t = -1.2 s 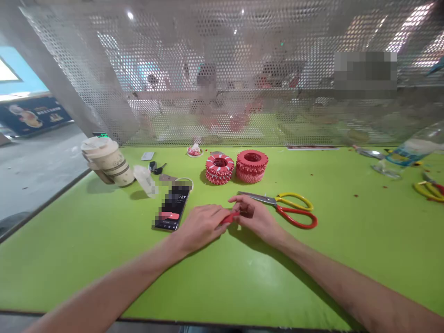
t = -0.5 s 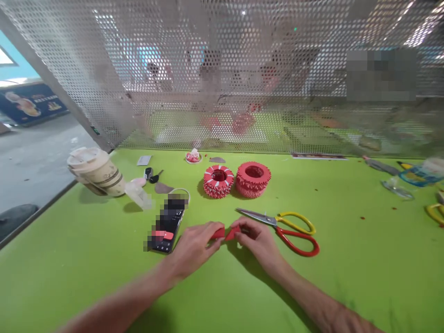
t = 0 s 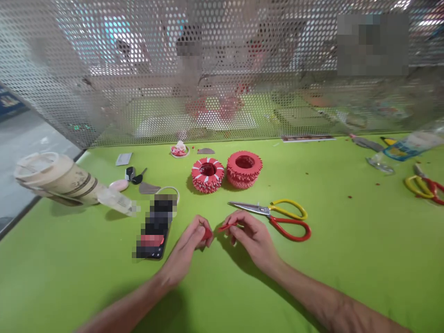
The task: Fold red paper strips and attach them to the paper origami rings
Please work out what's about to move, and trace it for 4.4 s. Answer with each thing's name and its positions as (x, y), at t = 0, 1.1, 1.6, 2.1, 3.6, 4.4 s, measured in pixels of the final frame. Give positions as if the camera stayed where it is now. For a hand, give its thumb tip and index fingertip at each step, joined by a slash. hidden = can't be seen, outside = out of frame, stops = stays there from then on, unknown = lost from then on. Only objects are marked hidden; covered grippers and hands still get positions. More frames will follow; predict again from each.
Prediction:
folded red paper strip: (225, 227) (226, 240) (224, 241) (224, 239) (214, 234) (215, 239)
left hand: (203, 225)/(209, 237) (211, 231)/(215, 239) (215, 233)/(216, 239) (214, 237)/(215, 245) (213, 239)/(217, 229) (217, 243)/(217, 234)
right hand: (228, 226)/(227, 227) (225, 240)/(221, 241) (223, 242)/(218, 242) (218, 241)/(218, 242) (223, 231)/(224, 238) (221, 235)/(224, 244)

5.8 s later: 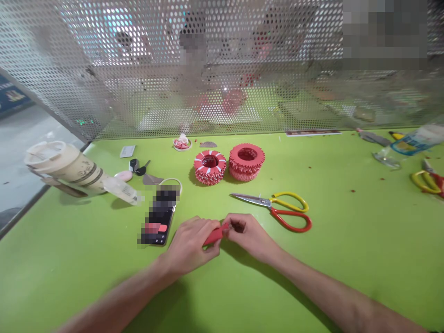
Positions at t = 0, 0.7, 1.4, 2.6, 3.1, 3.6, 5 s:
folded red paper strip: (216, 235) (216, 235) (220, 240) (217, 244) (218, 246) (220, 248) (216, 237)
left hand: (216, 236)/(221, 231) (214, 238)/(220, 234) (218, 237)/(218, 242) (214, 239)/(217, 242) (216, 240)/(218, 244) (214, 240)/(217, 243) (216, 239)/(223, 231)
right hand: (225, 235)/(224, 238) (225, 236)/(225, 239) (226, 244)/(227, 247) (225, 244)/(226, 247) (223, 246)/(229, 246) (224, 247)/(229, 246) (224, 239)/(225, 240)

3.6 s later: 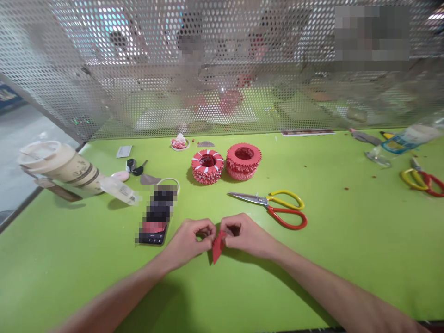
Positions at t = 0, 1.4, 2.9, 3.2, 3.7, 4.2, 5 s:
folded red paper strip: (218, 246) (214, 235) (215, 242) stops
left hand: (212, 239)/(215, 242) (214, 238)/(221, 230) (223, 238)/(215, 237) (221, 238)/(215, 238) (218, 239)/(215, 238) (219, 241)/(214, 239) (216, 246)/(215, 240)

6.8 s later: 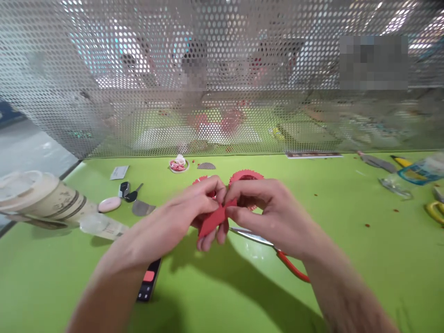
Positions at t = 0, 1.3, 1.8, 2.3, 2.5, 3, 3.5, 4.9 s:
folded red paper strip: (214, 220) (215, 204) (211, 204) (206, 200) (204, 198) (200, 195) (211, 203) (211, 203)
left hand: (217, 206)/(222, 217) (218, 193)/(216, 199) (211, 193)/(213, 197) (189, 179)/(189, 184) (193, 180)/(193, 188) (196, 185)/(200, 191) (208, 192)/(211, 195) (203, 190)/(211, 196)
right hand: (230, 214)/(228, 224) (226, 205)/(224, 210) (214, 205)/(216, 216) (163, 306)/(166, 260) (163, 317)/(169, 271) (205, 205)/(206, 212) stops

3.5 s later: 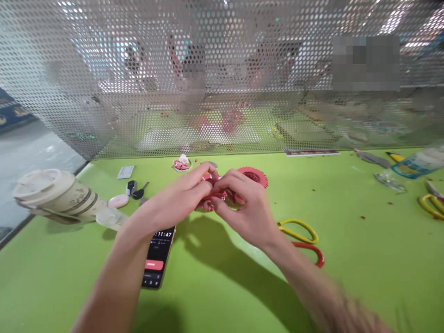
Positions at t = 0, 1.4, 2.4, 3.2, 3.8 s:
folded red paper strip: (216, 194) (217, 194) (210, 209) (217, 205) (226, 190)
left hand: (214, 185)/(216, 186) (209, 183)/(216, 188) (212, 200)/(211, 209) (231, 212)/(233, 194) (227, 197)/(232, 187)
right hand: (215, 196)/(212, 199) (212, 195)/(214, 201) (223, 207)/(224, 210) (228, 204)/(234, 206) (236, 184)/(243, 191)

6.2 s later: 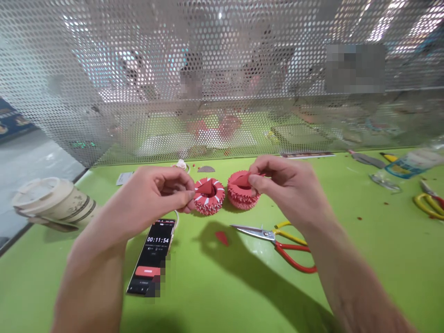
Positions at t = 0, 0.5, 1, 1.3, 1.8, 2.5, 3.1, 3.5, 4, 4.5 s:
folded red paper strip: (243, 180) (233, 189) (228, 191) (233, 190) (243, 196) (238, 194) (235, 188) (232, 188) (243, 178) (248, 174)
small folded red paper piece: (205, 188) (211, 190) (214, 193) (213, 190) (213, 191) (214, 194) (215, 191) (215, 193) hidden hidden
left hand: (196, 195)/(194, 200) (207, 198)/(204, 203) (218, 203)/(221, 198) (215, 193)/(218, 191) (208, 190)/(214, 190) (208, 194)/(217, 196) (210, 195)/(219, 190) (217, 197)/(222, 191) (213, 209)/(211, 207) (223, 242)/(224, 234)
right hand: (245, 177)/(252, 185) (234, 188)/(238, 193) (229, 190)/(230, 195) (226, 192)/(224, 195) (238, 199)/(235, 199) (237, 196)/(234, 198) (231, 189)/(227, 193) (226, 192)/(225, 194) (238, 181)/(242, 182) (243, 174)/(252, 176)

